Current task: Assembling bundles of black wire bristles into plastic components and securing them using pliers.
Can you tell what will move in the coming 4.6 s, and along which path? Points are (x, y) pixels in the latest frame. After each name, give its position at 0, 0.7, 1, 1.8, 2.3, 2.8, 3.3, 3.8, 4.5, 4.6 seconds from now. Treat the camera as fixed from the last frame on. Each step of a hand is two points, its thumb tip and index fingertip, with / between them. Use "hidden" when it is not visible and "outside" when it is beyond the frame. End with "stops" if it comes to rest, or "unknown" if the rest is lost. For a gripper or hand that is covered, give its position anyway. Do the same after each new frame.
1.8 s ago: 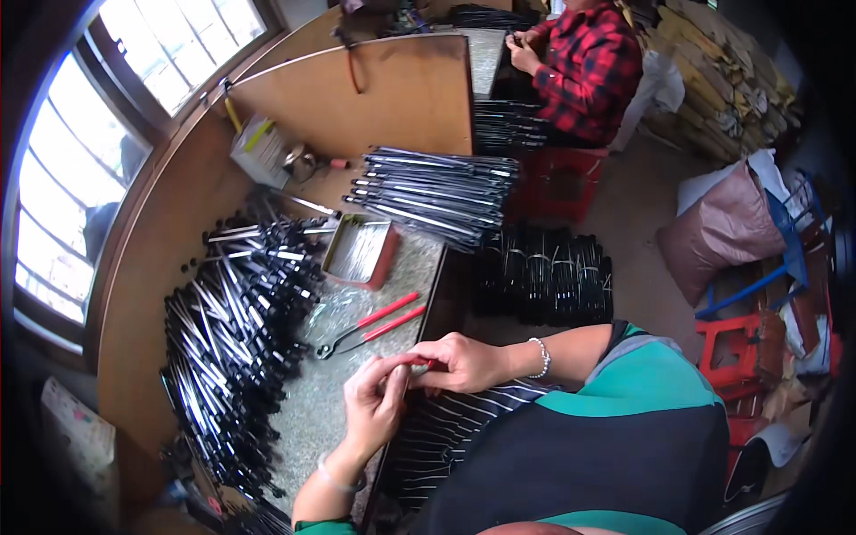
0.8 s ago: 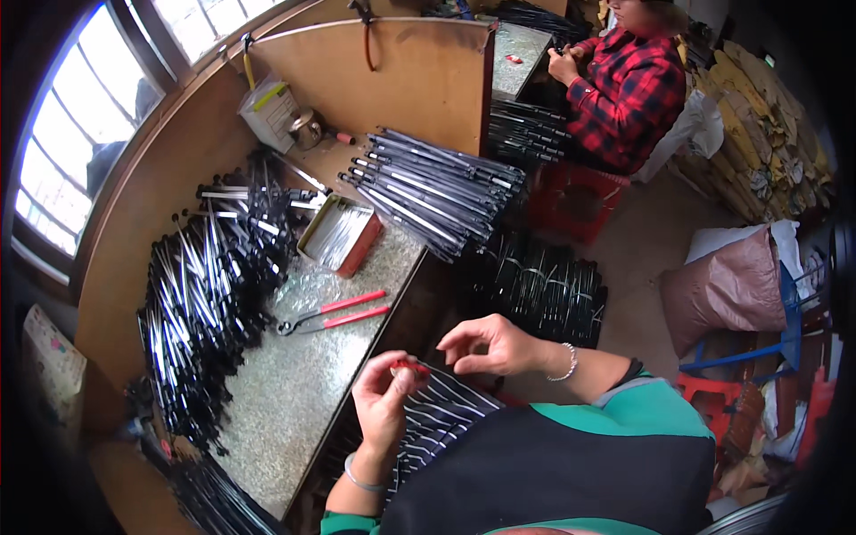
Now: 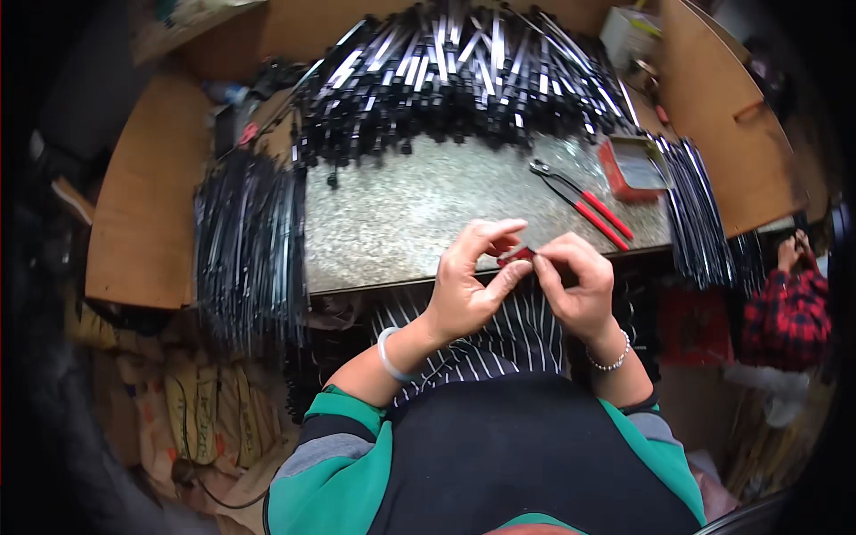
red and white candy wrapper: (516, 254) (502, 270) (484, 254) (513, 485) (475, 484) (439, 481) (404, 475) (453, 491) (240, 70) (246, 77)
left hand: (525, 260)/(521, 228) (487, 262)/(488, 252) (467, 244)/(460, 243) (411, 506)/(367, 472) (376, 475)/(383, 473) (315, 447)/(302, 449) (325, 429)/(318, 438) (370, 471)/(363, 468) (249, 112)/(246, 107) (241, 110)/(236, 106)
right hand: (540, 259)/(542, 256) (507, 255)/(513, 262) (500, 219)/(495, 231) (601, 467)/(581, 439) outside/(437, 523) (356, 500)/(337, 473) (359, 468)/(351, 442) (427, 493)/(430, 471) (465, 271)/(489, 189) (471, 272)/(490, 195)

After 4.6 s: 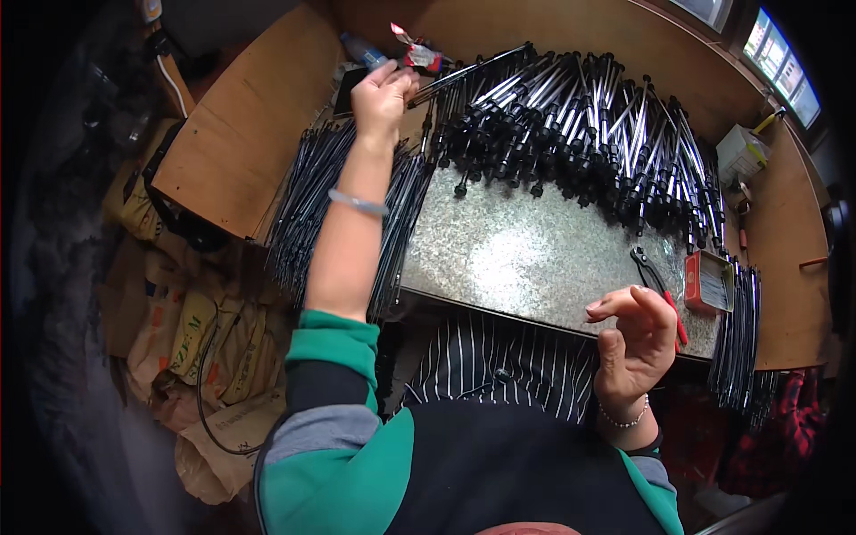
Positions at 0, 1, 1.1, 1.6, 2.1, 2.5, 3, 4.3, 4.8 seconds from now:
red and white candy wrapper: (419, 53) (425, 101) stops
bundle of black wire ribs: hidden (353, 133) (341, 114) (672, 241) (676, 253) (681, 239) (589, 293) (604, 316) (622, 294)
left hand: (409, 84)/(401, 76) (340, 152)/(328, 144) (341, 141)/(327, 132) (494, 155)/(494, 149) (418, 105)/(416, 104) (444, 74)/(439, 50) (550, 374)/(554, 382) (569, 429)/(577, 402) (637, 227)/(642, 151)
right hand: (598, 334)/(636, 283) (565, 320)/(567, 311) (546, 308)/(550, 289) (729, 222)/(696, 226) (690, 243)/(675, 251) (644, 228)/(645, 234) (604, 236)/(601, 230) (612, 399)/(597, 377) (620, 404)/(599, 386)

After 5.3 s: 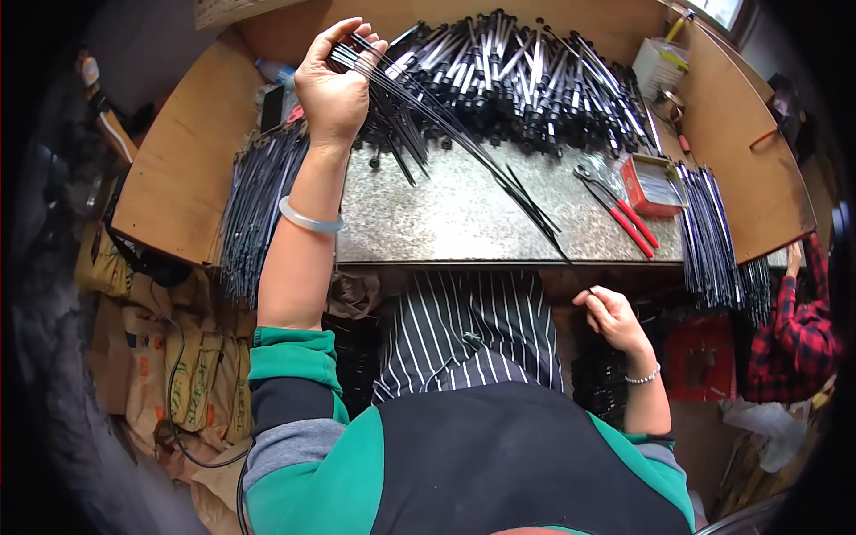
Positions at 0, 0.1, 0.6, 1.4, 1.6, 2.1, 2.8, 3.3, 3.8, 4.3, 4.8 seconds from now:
bundle of black wire ribs: (435, 123) (418, 119) (443, 148) (493, 161) (527, 165) (563, 171) (575, 180) (582, 182) (580, 184) (616, 166) (639, 151)
single black wire rib: (542, 227) (560, 246) (555, 209) (474, 236) (474, 236) (474, 236) (474, 236) (474, 236) (474, 236) (474, 236) (446, 205)
left hand: (387, 44)/(367, 22) (372, 42)/(350, 19) (439, 82)/(423, 39) (479, 116)/(453, 66) (501, 117)/(473, 71) (526, 114)/(508, 80) (556, 131)/(536, 67) (559, 128)/(545, 87) (588, 151)/(555, 47) (683, 494)/(807, 335) (474, 213)/(452, 192)
right hand: (584, 299)/(574, 307) (590, 296)/(582, 302) (595, 271)/(593, 258) (545, 246)/(509, 232) (576, 247)/(544, 228) (594, 255)/(566, 230) (593, 271)/(566, 243) (607, 269)/(580, 238) (607, 276)/(575, 242) (649, 216)/(614, 191) (666, 198)/(632, 170)

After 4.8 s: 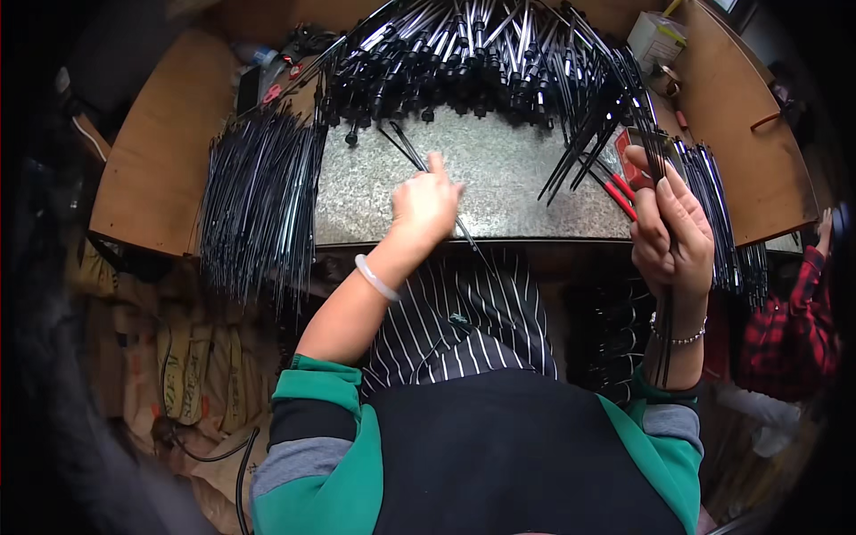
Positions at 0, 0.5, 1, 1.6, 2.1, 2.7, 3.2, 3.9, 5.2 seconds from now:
bundle of black wire ribs: (639, 127) (597, 140) (521, 203) (519, 211) (522, 204) (528, 204) (527, 205) (527, 208) (521, 222)
single black wire rib: (431, 181) (351, 180) stops
thin silver wire: hidden hidden hidden hidden hidden (655, 146) (558, 203) (552, 207) (537, 273)
left hand: (461, 189)/(437, 167) (495, 73)/(514, 82) (530, 185)/(535, 183) (520, 205)/(534, 184) (517, 212)/(559, 212) (529, 215)/(573, 214) (536, 215)/(566, 215) (530, 221)/(568, 219) (520, 273)/(546, 210)
right hand: (669, 179)/(631, 147) (640, 209)/(595, 193) (551, 267)/(550, 264) (513, 201)/(509, 186) (562, 193)/(555, 173) (650, 155)/(651, 149) (574, 218)/(574, 204) (566, 224)/(565, 206) (612, 190)/(615, 184)

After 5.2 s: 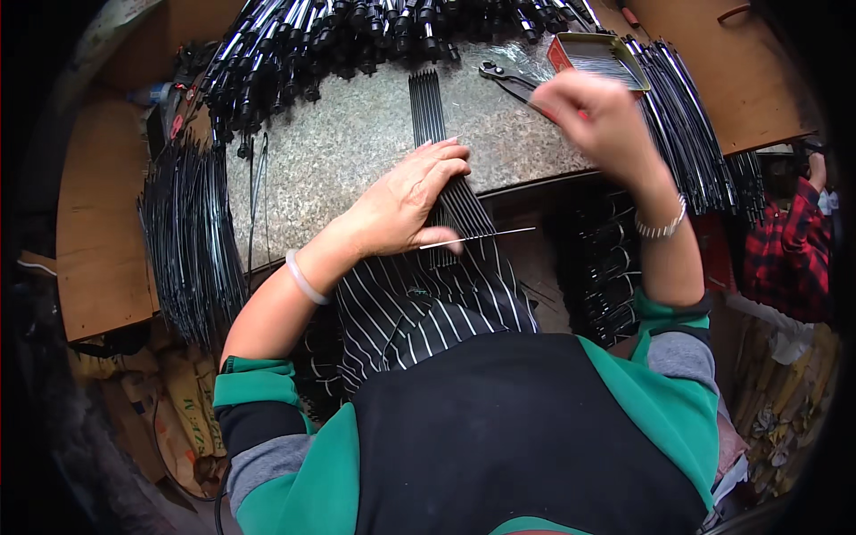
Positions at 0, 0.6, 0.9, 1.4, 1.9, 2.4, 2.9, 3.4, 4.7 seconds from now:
bundle of black wire ribs: (444, 181) (462, 250) (408, 287) (403, 285) (404, 285) (406, 291) (411, 289) (501, 194) (477, 186)
thin silver wire: (477, 237) (475, 335) (352, 396) (341, 394) (340, 394) (335, 400) (341, 398) (483, 148) (466, 123)
thin silver wire: hidden hidden hidden (484, 179) (473, 182) (469, 188) (467, 183) hidden hidden
left hand: (459, 240)/(472, 159) (473, 294)/(488, 230) (433, 352)/(448, 288) (409, 362)/(424, 291) (409, 358)/(422, 295) (404, 360)/(426, 307) (409, 363)/(428, 310) (535, 285)/(546, 224) (268, 153)/(271, 89)
right hand: (552, 114)/(554, 106) (600, 70)/(604, 69) (601, 68)/(601, 63) (515, 190)/(508, 181) (501, 199)/(494, 186) (493, 201)/(483, 189) (494, 203)/(478, 178) (477, 294)/(456, 227) (464, 225)/(445, 216)

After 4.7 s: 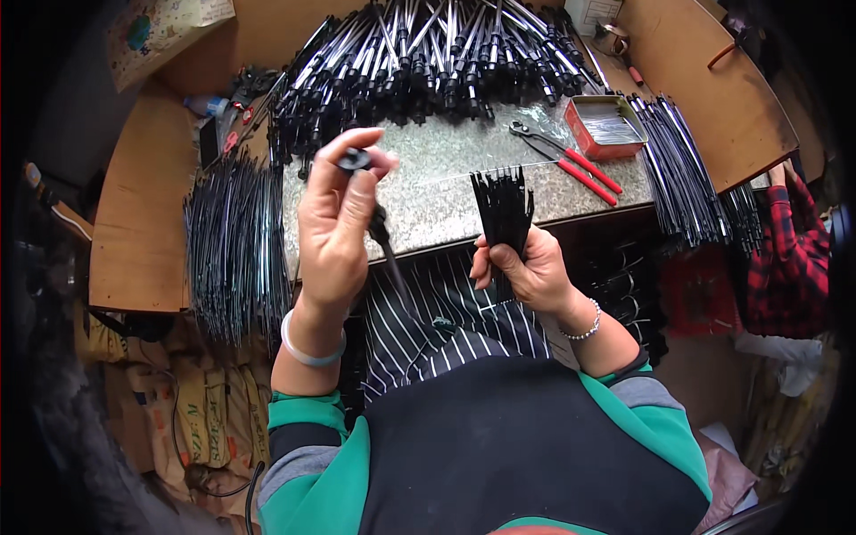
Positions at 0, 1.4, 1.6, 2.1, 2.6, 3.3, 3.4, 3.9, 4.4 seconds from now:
bundle of black wire ribs: (504, 221) (460, 215) (466, 209) stops
thin silver wire: (498, 171) (449, 162) (450, 157) (461, 155) (467, 150) (490, 155) (492, 153) (491, 152) (483, 149)
metal shaft with black plastic hub: (374, 217) (421, 201) (430, 199) (436, 204) (445, 208) (453, 198) stops
left hand: (361, 170)/(362, 124) (403, 179)/(409, 139) (405, 176)/(425, 141) (400, 177)/(435, 143) (404, 166)/(443, 139) (435, 178)/(432, 140) (440, 178)/(432, 140) (441, 174)/(434, 143) (424, 182)/(426, 148)
right hand: (494, 250)/(477, 245) (456, 237)/(435, 220) (459, 225)/(438, 217) (453, 234)/(443, 212) (463, 225)/(443, 207) (478, 218)/(465, 190) (476, 216)/(464, 190) (466, 217)/(464, 207) (468, 220)/(455, 198)

